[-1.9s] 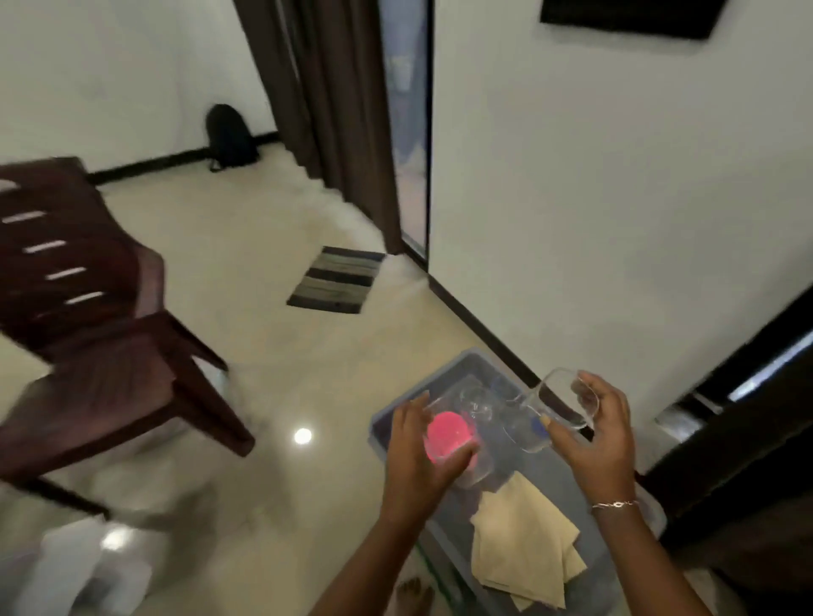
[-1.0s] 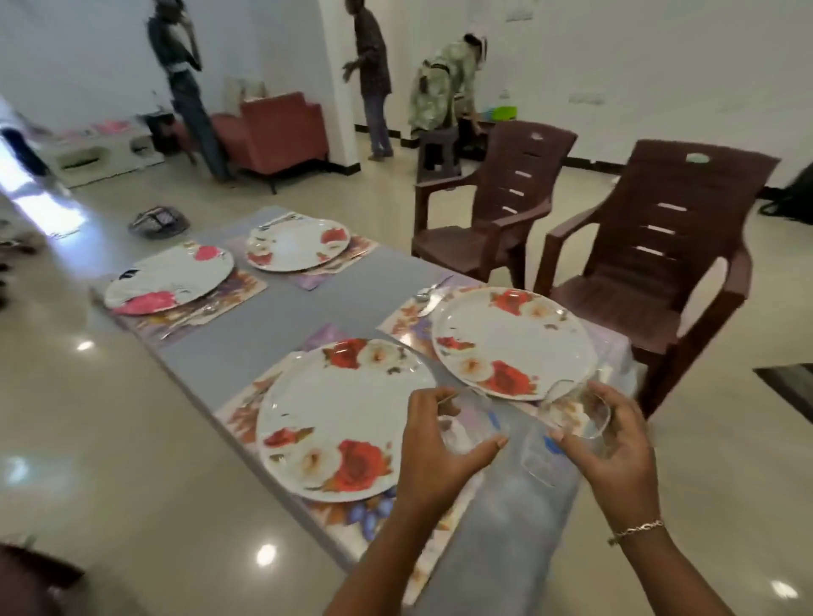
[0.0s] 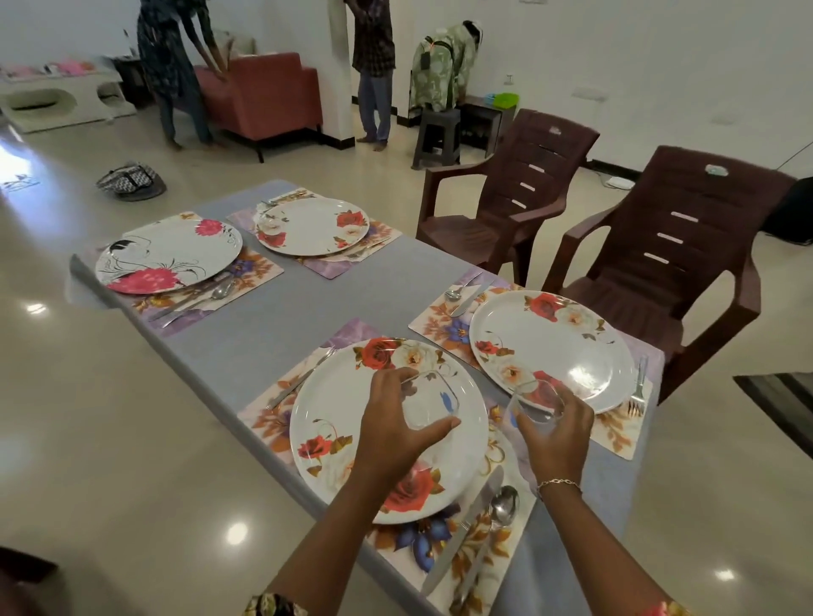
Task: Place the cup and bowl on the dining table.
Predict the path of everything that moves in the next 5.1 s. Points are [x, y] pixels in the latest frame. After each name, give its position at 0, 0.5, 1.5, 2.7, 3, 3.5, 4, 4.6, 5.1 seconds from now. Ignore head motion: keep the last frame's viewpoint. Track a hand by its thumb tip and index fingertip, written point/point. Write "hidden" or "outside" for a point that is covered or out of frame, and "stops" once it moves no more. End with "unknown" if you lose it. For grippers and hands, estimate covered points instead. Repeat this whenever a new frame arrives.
clear drinking glass: [533, 417] [510, 411] [510, 411] [510, 411] [510, 411] [510, 411] [510, 411] hidden hidden
clear drinking glass: [429, 404] [376, 379] [219, 258] [251, 245] [251, 245] hidden hidden hidden hidden
left hand: [459, 417]/[420, 366] [402, 388]/[369, 351] [132, 245]/[158, 235] [193, 238]/[214, 237] [221, 301]/[236, 298] [265, 559]/[311, 563] outside outside outside
right hand: [512, 410]/[555, 384] [432, 394]/[463, 356] [192, 261]/[225, 241] [229, 251]/[267, 244] [229, 302]/[269, 307] outside outside outside outside

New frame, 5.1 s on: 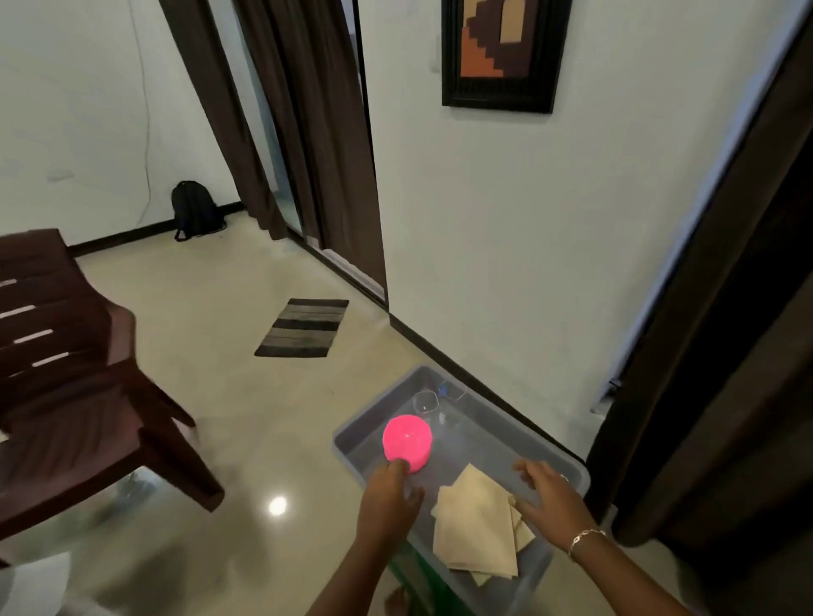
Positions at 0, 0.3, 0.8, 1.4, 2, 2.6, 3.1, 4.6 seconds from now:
clear drinking glass: [450, 390] [450, 390] [452, 388] [470, 393] [453, 362] [92, 400] outside outside
clear drinking glass: [427, 405] [427, 405] [427, 404] [426, 390] [379, 384] outside outside outside
left hand: [422, 481]/[410, 463] [411, 410]/[400, 396] [431, 415]/[418, 393] [433, 399]/[423, 379] [396, 381]/[369, 368] [1, 447]/outside outside outside
right hand: [508, 501]/[508, 469] [469, 431]/[476, 414] [447, 401]/[466, 382] [462, 406]/[478, 386] [444, 370]/[459, 337] [74, 413]/[97, 369] outside unknown

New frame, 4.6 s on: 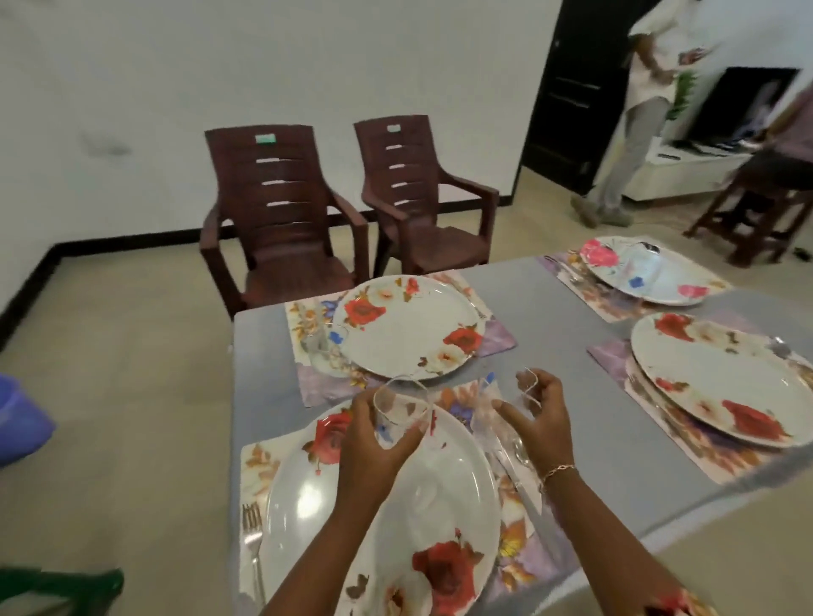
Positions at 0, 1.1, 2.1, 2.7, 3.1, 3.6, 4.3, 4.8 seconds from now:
clear drinking glass: [507, 405] [471, 383] stops
clear drinking glass: [403, 413] [644, 384] [809, 303] [755, 301] stops
left hand: [432, 423]/[395, 388] [663, 393]/[633, 366] [780, 324]/[742, 304] [770, 322]/[731, 310] [760, 339]/[720, 329] [768, 499]/[629, 498] outside outside
right hand: [490, 405]/[519, 377] [661, 424]/[646, 373] [789, 316]/[804, 296] [744, 316]/[749, 295] [804, 313]/[789, 296] [702, 445]/[665, 421] outside outside

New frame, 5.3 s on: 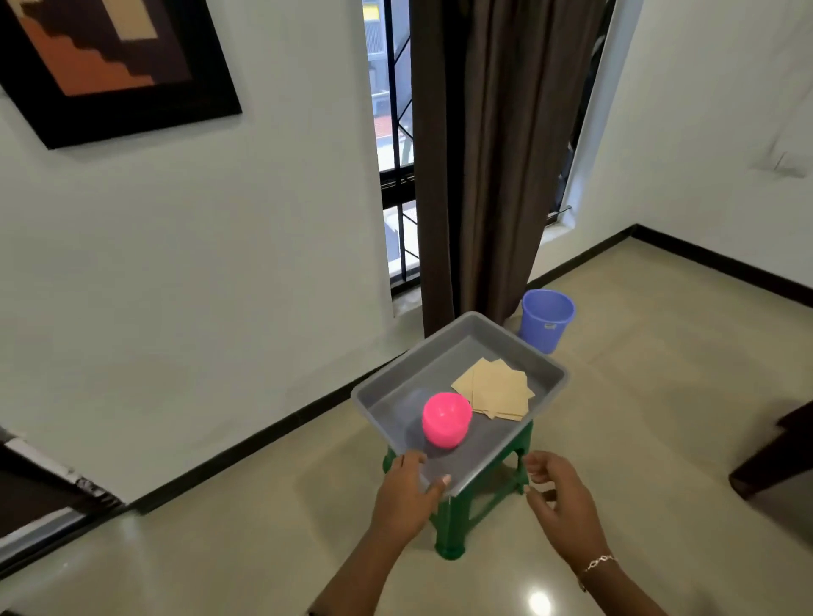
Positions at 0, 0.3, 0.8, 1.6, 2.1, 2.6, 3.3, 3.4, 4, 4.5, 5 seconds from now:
pink plastic bowl: [447, 415] [447, 415] [447, 415] [468, 407] [585, 475] outside hidden hidden hidden hidden hidden
left hand: [447, 471]/[427, 454] [417, 405]/[401, 398] [425, 386]/[416, 387] [461, 374]/[459, 396] [571, 427]/[579, 463] outside outside outside unknown
right hand: [528, 492]/[521, 465] [481, 423]/[482, 406] [470, 406]/[480, 405] [485, 413]/[489, 410] [640, 488]/[646, 494] outside unknown

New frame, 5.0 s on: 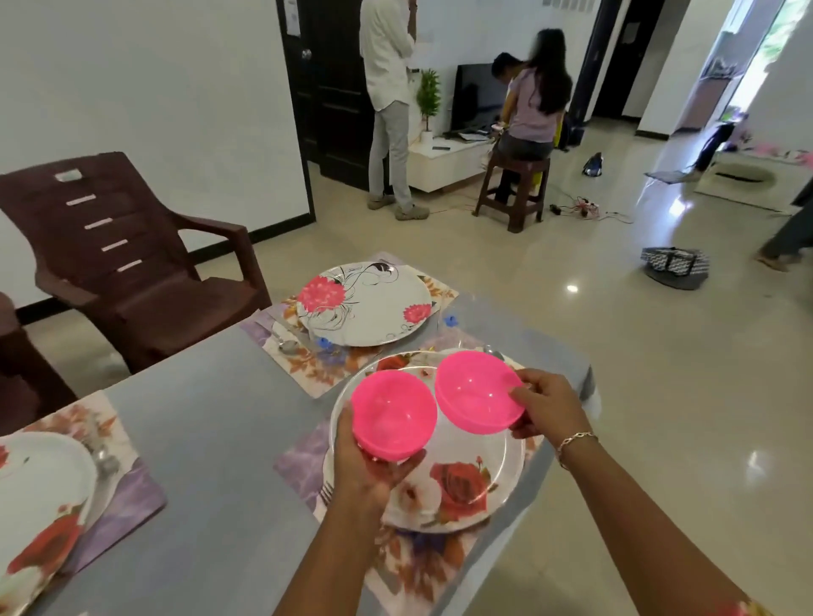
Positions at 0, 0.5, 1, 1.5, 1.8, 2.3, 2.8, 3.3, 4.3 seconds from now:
pink plastic bowl: [480, 391] [438, 376] [435, 365] stops
pink plastic bowl: [393, 413] [387, 340] [548, 287] [661, 246] [620, 220] [536, 177] [446, 147] [353, 164] [300, 223]
pink plastic bowl: hidden hidden hidden hidden hidden [527, 194] [437, 170] [351, 192] [362, 237]
left hand: [356, 398]/[378, 412] [351, 343]/[369, 351] [507, 290]/[518, 303] [622, 248]/[637, 258] [593, 225]/[598, 233] [509, 190]/[515, 195] [426, 174]/[426, 183] [345, 201]/[343, 209] [381, 228]/[376, 251]
right hand: [516, 394]/[506, 374] [463, 373]/[452, 365] [561, 295]/[554, 311] [663, 258]/[649, 257] [629, 232]/[615, 234] [537, 190]/[527, 191] [445, 156]/[438, 156] [344, 175]/[341, 176] [279, 253]/[282, 256]

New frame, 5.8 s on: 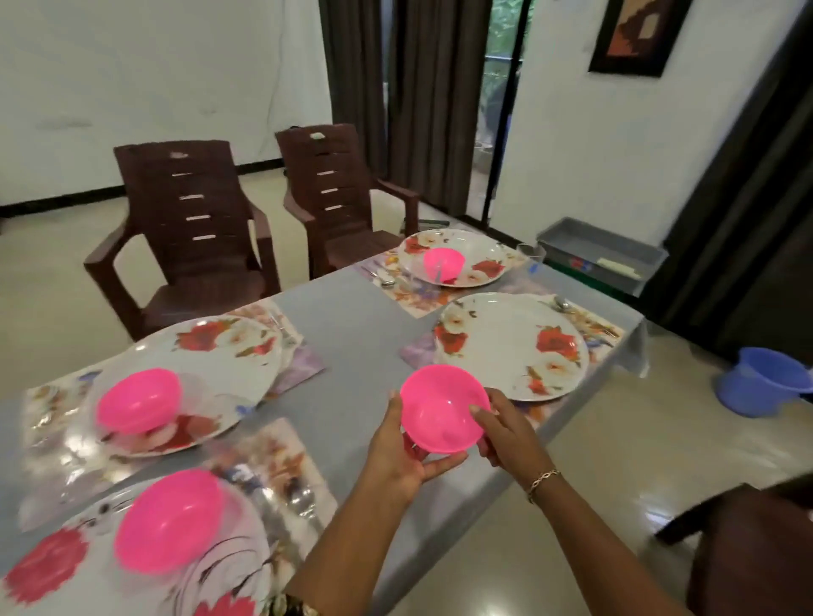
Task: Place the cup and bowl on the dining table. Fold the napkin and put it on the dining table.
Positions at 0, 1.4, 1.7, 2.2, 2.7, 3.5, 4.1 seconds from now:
pink plastic bowl: [445, 408] [515, 304] [519, 296] [519, 296] hidden hidden hidden
left hand: [406, 390]/[430, 408] [481, 282]/[488, 293] [523, 265]/[527, 266] [640, 238]/[648, 238] [635, 203]/[638, 205] [612, 222]/[617, 224] [603, 237]/[606, 243]
right hand: [467, 405]/[463, 397] [531, 305]/[525, 303] [564, 292]/[559, 295] [681, 265]/[676, 267] [679, 227]/[678, 229] [637, 250]/[633, 256] [615, 266]/[618, 266]

